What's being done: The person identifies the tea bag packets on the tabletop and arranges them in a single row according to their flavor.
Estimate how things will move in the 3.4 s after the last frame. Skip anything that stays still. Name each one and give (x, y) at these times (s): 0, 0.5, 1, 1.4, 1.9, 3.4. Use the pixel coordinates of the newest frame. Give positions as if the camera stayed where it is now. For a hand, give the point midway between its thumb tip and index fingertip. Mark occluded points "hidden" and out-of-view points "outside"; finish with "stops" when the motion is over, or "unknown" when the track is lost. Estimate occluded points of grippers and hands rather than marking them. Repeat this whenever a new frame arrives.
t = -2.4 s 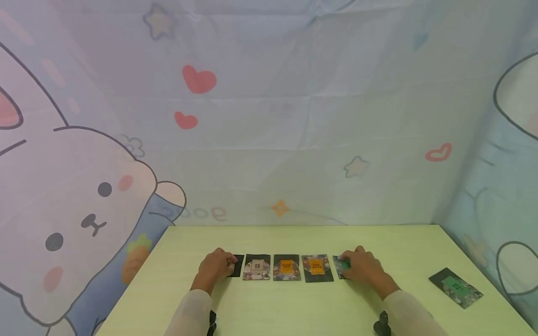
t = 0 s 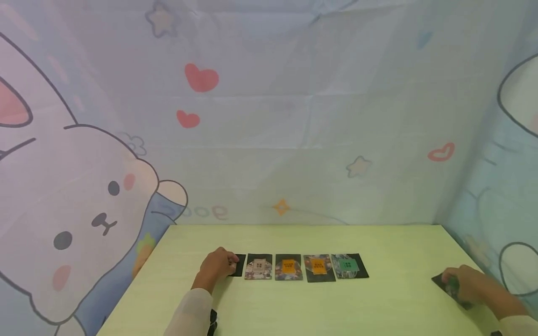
green-label tea bag packet: hidden (448, 287) (430, 282) (419, 279) (410, 277) (376, 265)

